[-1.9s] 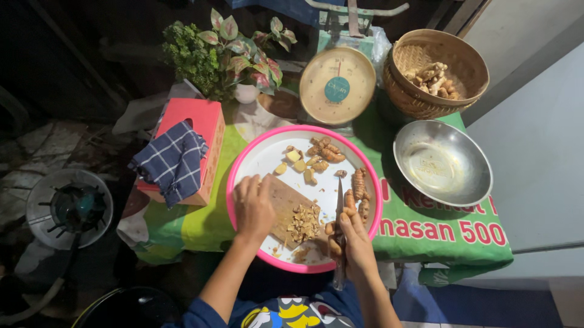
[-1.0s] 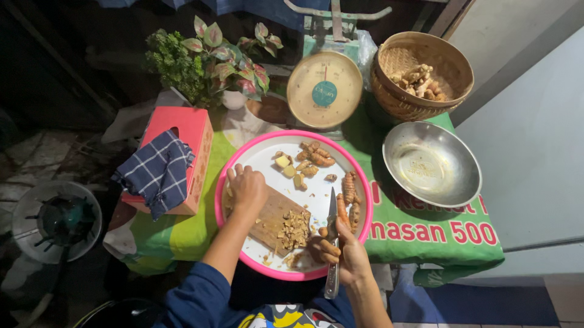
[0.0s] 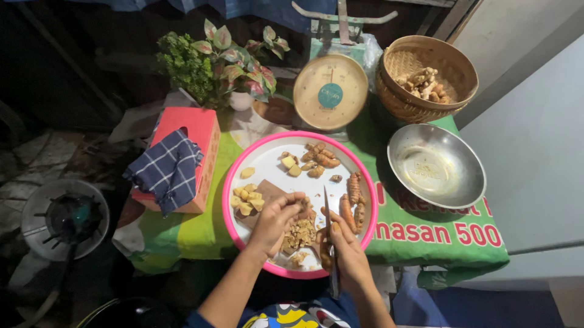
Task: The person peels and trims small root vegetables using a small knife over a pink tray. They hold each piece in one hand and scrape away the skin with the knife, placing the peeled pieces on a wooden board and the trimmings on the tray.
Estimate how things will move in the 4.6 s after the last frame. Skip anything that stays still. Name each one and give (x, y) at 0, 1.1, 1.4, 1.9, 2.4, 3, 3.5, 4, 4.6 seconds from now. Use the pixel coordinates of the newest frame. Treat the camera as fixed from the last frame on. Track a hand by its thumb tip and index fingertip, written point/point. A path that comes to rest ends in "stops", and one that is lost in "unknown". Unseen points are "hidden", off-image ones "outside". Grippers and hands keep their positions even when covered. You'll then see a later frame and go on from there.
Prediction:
small steel knife: (330, 241) (316, 234) (315, 238) (314, 240) (322, 238) (334, 242) (315, 240) (311, 241) (309, 241)
knobby ginger chunk: (304, 204) (302, 219) (298, 219) (300, 219) (306, 226) (300, 216) stops
left hand: (298, 205)/(303, 197) (307, 229)/(305, 215) (300, 226)/(301, 212) (301, 227)/(302, 213) (308, 229)/(311, 215) (289, 213)/(296, 208) (291, 217)/(305, 208) (295, 224)/(304, 203) (295, 227)/(304, 205)
right hand: (334, 227)/(325, 212) (317, 243)/(316, 220) (317, 249)/(309, 220) (314, 249)/(313, 221) (325, 235)/(320, 220) (327, 220)/(322, 230) (318, 234)/(312, 210) (307, 249)/(308, 219) (306, 248)/(307, 218)

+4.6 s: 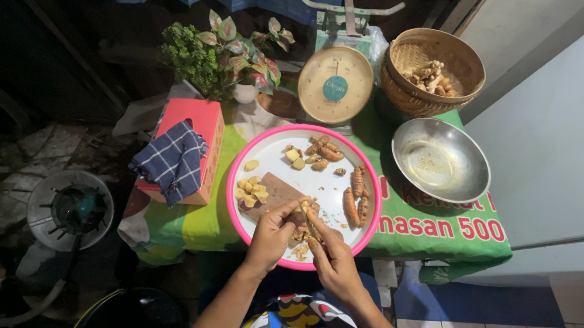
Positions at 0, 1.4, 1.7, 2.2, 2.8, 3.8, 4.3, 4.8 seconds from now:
small steel knife: (313, 235) (319, 233) (332, 238) (319, 233) (317, 235) (330, 242) (331, 242) (331, 232)
left hand: (299, 221)/(308, 199) (307, 215)/(315, 209) (300, 214)/(311, 203) (301, 221)/(308, 198) (302, 224)/(313, 208) (314, 216)/(315, 205) (306, 223)/(307, 214) (303, 222)/(309, 210)
right hand: (310, 243)/(312, 212) (316, 233)/(313, 210) (339, 227)/(326, 214) (316, 239)/(314, 209) (314, 240)/(313, 216) (324, 232)/(317, 207) (326, 237)/(310, 218) (329, 214)/(318, 199)

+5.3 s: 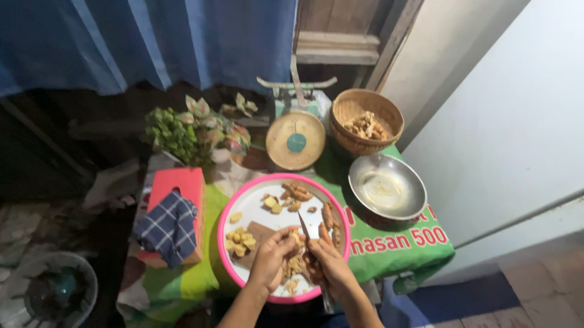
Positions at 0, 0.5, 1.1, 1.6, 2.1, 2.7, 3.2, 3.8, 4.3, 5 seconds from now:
small steel knife: (315, 257) (327, 263) (312, 254) (306, 251) (305, 254) (307, 251) (323, 258) (300, 251) stops
left hand: (294, 240)/(299, 230) (298, 235)/(302, 226) (296, 241)/(299, 228) (293, 241)/(297, 232) (293, 239)/(296, 228) (296, 240)/(300, 232) (285, 237)/(287, 229) (286, 237)/(285, 227) (292, 236)/(292, 229) (293, 238)/(292, 233)
right hand: (313, 245)/(304, 242) (326, 246)/(319, 238) (312, 259)/(306, 236) (305, 257)/(301, 244) (305, 258)/(299, 235) (307, 255)/(302, 241) (323, 237)/(317, 246) (307, 260)/(301, 234) (305, 257)/(298, 235) (304, 254)/(299, 236)

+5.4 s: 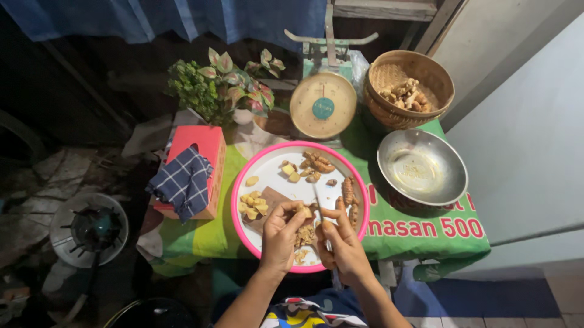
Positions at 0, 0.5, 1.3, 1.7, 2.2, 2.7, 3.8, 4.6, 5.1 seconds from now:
small steel knife: (325, 233) (341, 222) (320, 228) (320, 227) (326, 236) (322, 229) (330, 233) (313, 228) (313, 226)
right hand: (327, 224)/(322, 215) (329, 228)/(326, 219) (322, 237)/(320, 209) (319, 237)/(317, 212) (327, 227)/(320, 218) (320, 233)/(320, 208) (332, 221)/(319, 209) (311, 237)/(307, 210) (312, 232)/(307, 215)

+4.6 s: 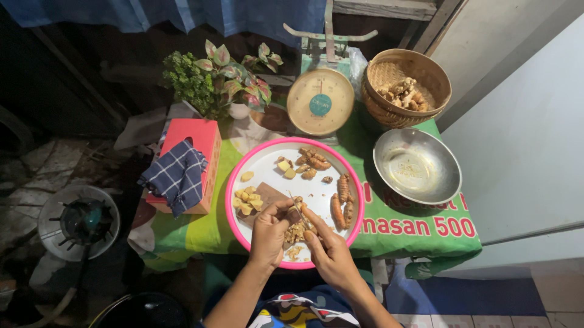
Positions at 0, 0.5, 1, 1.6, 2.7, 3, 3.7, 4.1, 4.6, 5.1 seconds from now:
small steel knife: (308, 226) (308, 224) (322, 234) (305, 227) (310, 229) (325, 234) (308, 225) (309, 224) (321, 232) (306, 226)
right hand: (305, 235)/(303, 208) (307, 230)/(302, 213) (325, 218)/(315, 210) (307, 236)/(303, 208) (310, 233)/(305, 215) (329, 222)/(317, 209) (307, 234)/(306, 208) (309, 229)/(309, 208) (326, 216)/(316, 208) (305, 235)/(305, 208)

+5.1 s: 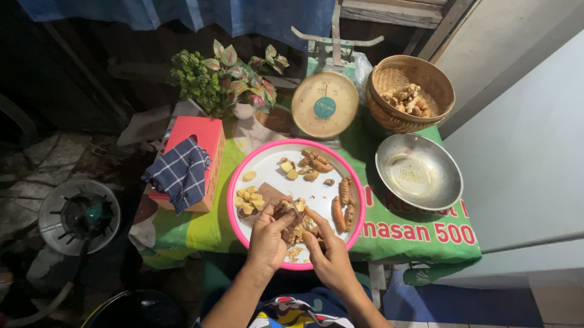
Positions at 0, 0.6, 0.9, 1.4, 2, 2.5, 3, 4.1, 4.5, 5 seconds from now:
small steel knife: (308, 229) (308, 223) (310, 223) (324, 235) (311, 233) (324, 237) (321, 237) (308, 230) stops
knobby ginger chunk: (297, 207) (302, 211) (302, 213) (308, 216) (301, 214) (298, 216) (297, 215) (292, 206) (294, 207) (296, 210)
left hand: (291, 212)/(287, 199) (297, 217)/(295, 206) (298, 218)/(296, 207) (299, 220)/(299, 202) (293, 219)/(297, 211) (300, 221)/(292, 204) (301, 220)/(296, 209) (291, 217)/(289, 197) (294, 221)/(296, 201) (294, 223)/(299, 203)
right hand: (306, 237)/(307, 211) (306, 228)/(307, 214) (308, 228)/(308, 212) (329, 216)/(316, 215) (311, 237)/(308, 211) (323, 227)/(317, 207) (317, 225)/(306, 210) (309, 238)/(309, 211) stops

